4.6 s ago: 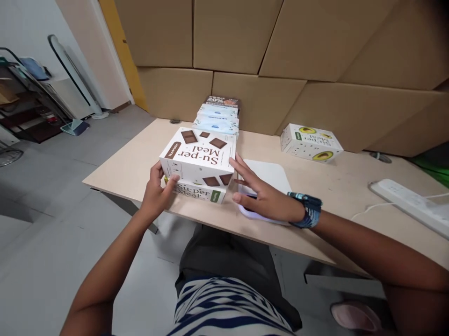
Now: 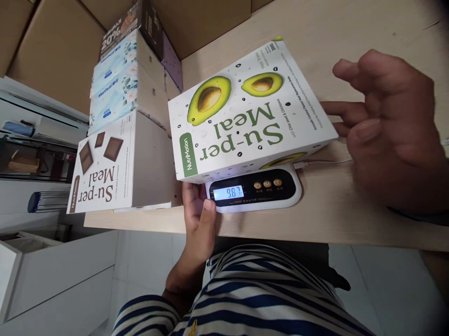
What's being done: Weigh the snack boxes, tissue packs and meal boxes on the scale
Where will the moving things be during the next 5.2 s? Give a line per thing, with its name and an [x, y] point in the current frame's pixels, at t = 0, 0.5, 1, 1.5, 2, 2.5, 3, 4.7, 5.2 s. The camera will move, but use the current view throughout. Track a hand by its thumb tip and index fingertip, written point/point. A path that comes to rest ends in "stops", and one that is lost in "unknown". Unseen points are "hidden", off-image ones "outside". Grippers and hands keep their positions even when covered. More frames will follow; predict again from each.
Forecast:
white avocado Super Meal box: [247, 114] [247, 115] [277, 116] outside [44, 201] [23, 207] [45, 190] [48, 186] hidden
left hand: [207, 198]/[194, 165] [209, 197]/[192, 164] [273, 270]/[175, 251] [22, 288]/outside [77, 224]/[42, 197] [76, 220]/[49, 196] [81, 217]/[56, 195] [31, 244]/[60, 203] unknown
right hand: [338, 153]/[375, 64] [341, 141]/[357, 63] [297, 197]/[291, 152] [112, 227]/[101, 168] [170, 203]/[108, 149] [175, 214]/[123, 175] [158, 220]/[137, 132] [102, 200]/[117, 71] unknown

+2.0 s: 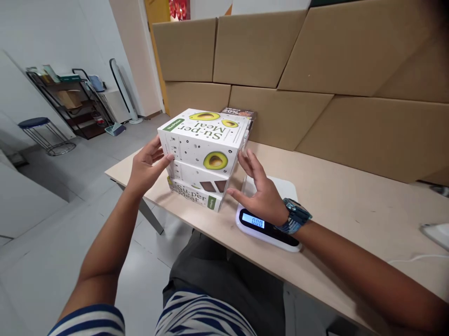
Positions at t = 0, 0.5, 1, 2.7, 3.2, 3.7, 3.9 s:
white avocado Super Meal box: [203, 140] [206, 136] [204, 137] [207, 137] [245, 110] [290, 188] [287, 188]
left hand: [174, 160]/[165, 134] [174, 158]/[167, 137] [174, 159]/[165, 139] [149, 149]/[161, 144] [154, 141]/[188, 114] [270, 215]/[249, 164] [264, 207]/[244, 169]
right hand: [226, 192]/[247, 145] [223, 200]/[238, 158] [223, 192]/[251, 149] [247, 158]/[260, 127] unknown

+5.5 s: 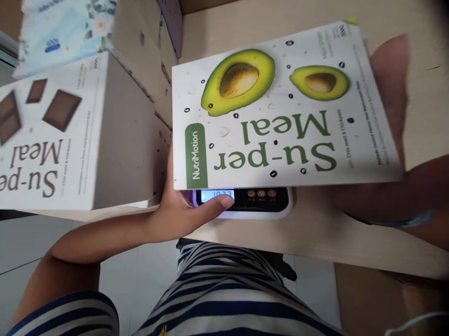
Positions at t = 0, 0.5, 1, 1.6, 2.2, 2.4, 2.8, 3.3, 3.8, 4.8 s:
white chocolate Super Meal box: [63, 135] [63, 135] [63, 135] [63, 135] [80, 160] [134, 158] [256, 139] [254, 126] [240, 125] [227, 122]
white avocado Super Meal box: [281, 117] hidden [439, 68] outside outside stops
left hand: [241, 202]/[201, 126] [345, 277]/[290, 123] outside [263, 287]/[353, 310] outside/[2, 172] unknown

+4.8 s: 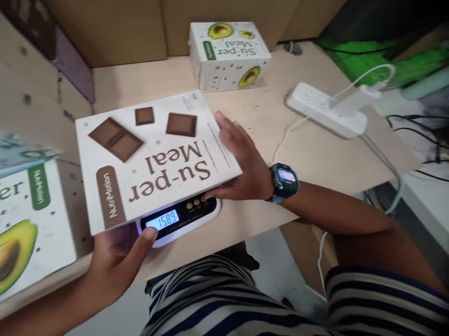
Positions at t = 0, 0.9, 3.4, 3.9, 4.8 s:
white chocolate Super Meal box: [156, 159] [158, 157] [168, 154] [193, 86] outside
right hand: [206, 206]/[212, 128] [204, 202]/[203, 127] [215, 207]/[207, 136] unknown

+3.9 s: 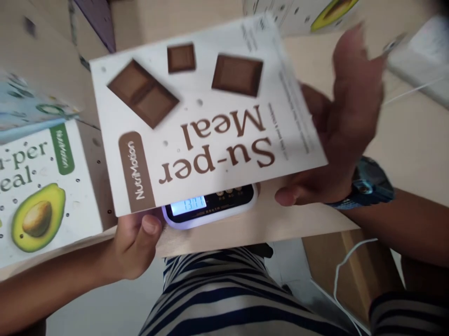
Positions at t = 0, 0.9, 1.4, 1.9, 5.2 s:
white avocado Super Meal box: [42, 191] hidden hidden hidden [192, 125]

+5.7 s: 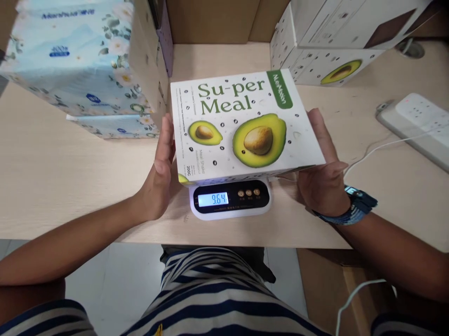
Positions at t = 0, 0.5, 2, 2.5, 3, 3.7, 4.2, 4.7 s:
white avocado Super Meal box: [242, 129] [242, 129] [242, 129] [242, 129] [238, 155] [336, 17] outside outside
left hand: [159, 162]/[171, 108] [146, 155]/[158, 121] unknown
right hand: [331, 172]/[303, 110] [309, 161]/[297, 111] [316, 144]/[296, 109] [298, 149]/[283, 111] [255, 191]/[305, 118] unknown

